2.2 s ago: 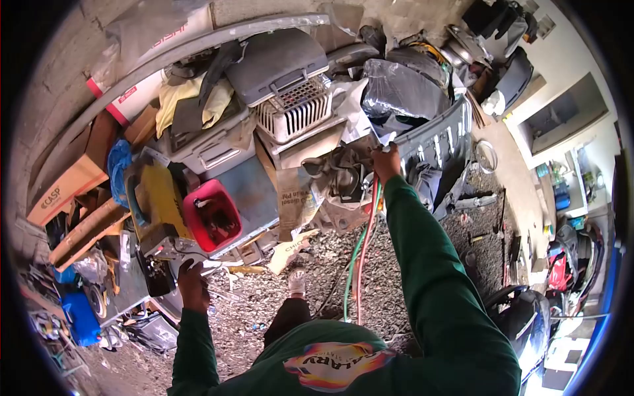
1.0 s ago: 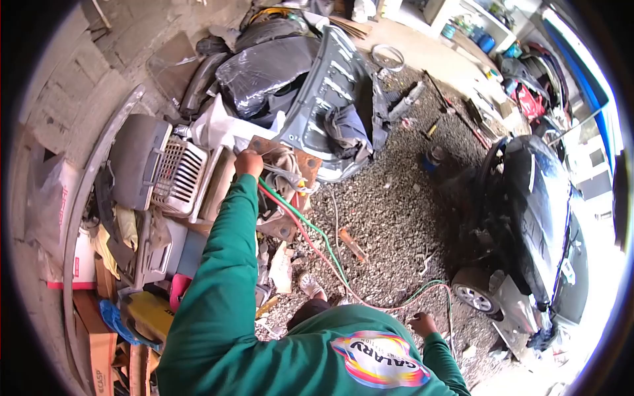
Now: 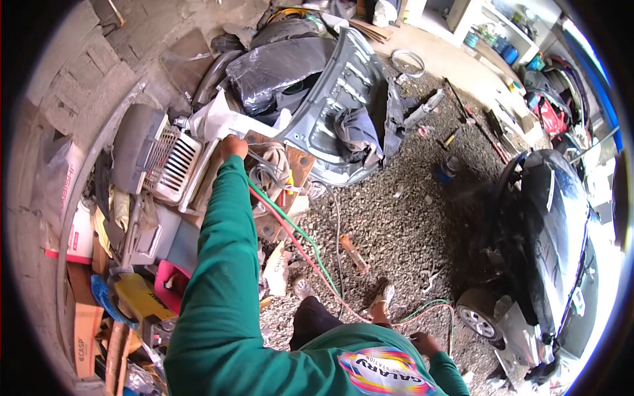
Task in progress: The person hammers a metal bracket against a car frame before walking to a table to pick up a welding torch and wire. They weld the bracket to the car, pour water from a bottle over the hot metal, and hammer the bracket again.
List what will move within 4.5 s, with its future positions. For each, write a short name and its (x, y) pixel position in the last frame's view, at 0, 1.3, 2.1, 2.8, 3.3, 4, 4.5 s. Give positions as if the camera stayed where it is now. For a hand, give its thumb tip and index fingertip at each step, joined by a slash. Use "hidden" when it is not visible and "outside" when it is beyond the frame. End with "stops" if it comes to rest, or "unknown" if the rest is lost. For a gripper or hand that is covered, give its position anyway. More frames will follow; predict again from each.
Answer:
folded bundle of silver wire: (290, 188) (309, 175) (477, 304) (519, 339) (568, 299) (560, 304) (550, 306)
left hand: (239, 139)/(236, 141) (293, 159)/(291, 157) (476, 292)/(478, 288) (526, 317)/(524, 313) (568, 298)/(564, 302) (556, 298)/(552, 297) (491, 349)/(485, 348)
right hand: (409, 343)/(412, 335) (430, 327)/(431, 322) (481, 336)/(479, 327) (515, 357)/(513, 353) (561, 318)/(559, 315) (580, 320)/(588, 310) (581, 310)/(584, 304)

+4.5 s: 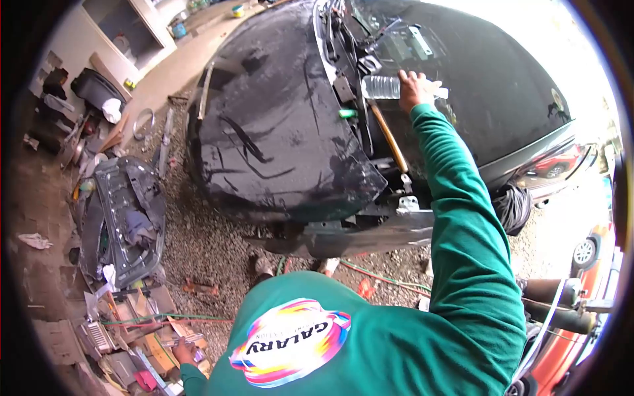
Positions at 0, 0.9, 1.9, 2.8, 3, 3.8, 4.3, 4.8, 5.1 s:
folded bundle of silver wire: (169, 261) (178, 272) (214, 138) (389, 70) (380, 83) (365, 87) stops
clear plastic water bottle: (401, 88) (485, 220) (493, 239) (496, 245) (495, 241) (482, 241) (486, 244) (492, 240) (499, 240)
left hand: (178, 334)/(180, 333) (177, 268)/(180, 269) (216, 135)/(214, 133) (394, 74)/(387, 61) (381, 86)/(377, 69) (225, 191)/(221, 180) (219, 210)/(215, 199) (227, 209)/(223, 199) (228, 209)/(224, 198)
right hand: (409, 90)/(402, 76) (456, 229)/(482, 193) (469, 242)/(505, 213) (468, 250)/(499, 223) (466, 244)/(499, 217) (455, 245)/(495, 216) (459, 247)/(500, 216) (464, 249)/(506, 216) (472, 248)/(510, 217)

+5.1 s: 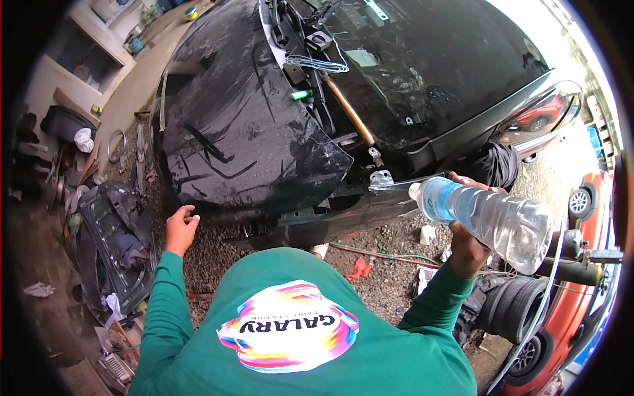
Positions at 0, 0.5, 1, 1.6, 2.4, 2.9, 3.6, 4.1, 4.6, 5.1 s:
clear plastic water bottle: (481, 216) (486, 209) (408, 75) (362, 17) (338, 18) stops
wooden-handled hammer: (350, 112) (350, 112) (350, 112) (350, 112) (343, 102) (383, 132) (454, 197) (466, 268) (438, 266) (428, 269)
dark metal dolly block: (294, 73) (294, 73) (294, 73) (294, 73) (294, 73) hidden hidden hidden (274, 51) (300, 111)
left hand: (197, 217)/(192, 207) (197, 216)/(192, 206) (191, 231)/(186, 223) (192, 298)/(185, 294) (203, 208)/(199, 195) (288, 47)/(294, 14) outside (297, 86)/(290, 53) (270, 59)/(278, 26) (289, 98)/(310, 101)
right hand: (451, 225)/(495, 183) (459, 216)/(496, 175) (430, 97)/(424, 57) (363, 10)/(359, 4) (349, 113)/(353, 99) (372, 111)/(376, 106) (438, 226)/(442, 226) (446, 288)/(449, 285) (418, 283)/(422, 281) (408, 288)/(412, 284)

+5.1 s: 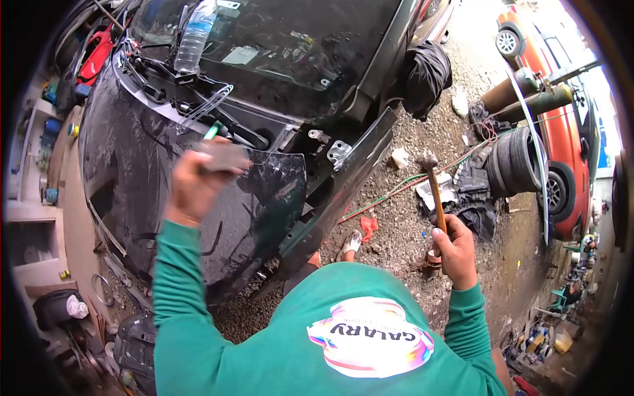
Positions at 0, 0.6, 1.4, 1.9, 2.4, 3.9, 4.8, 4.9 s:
wooden-handled hammer: (437, 201) (425, 230) (408, 221) (399, 211) (374, 207) (367, 200) (380, 186) (376, 194)
dark metal dolly block: (224, 156) (331, 179) (333, 178) (335, 182) hidden hidden hidden hidden
left hand: (204, 153)/(226, 138) (325, 162)/(346, 166) (340, 177)/(340, 172) (338, 185)/(335, 181) (339, 169)/(352, 165) (349, 168)/(357, 171) (351, 162)/(362, 161) (348, 161)/(362, 161)
right hand: (434, 231)/(434, 225) (423, 258)/(421, 252) (407, 250)/(405, 244) (397, 239)/(396, 234) (372, 220)/(374, 218) (377, 215)/(382, 213) (383, 210)/(389, 210) (381, 212)/(387, 211)

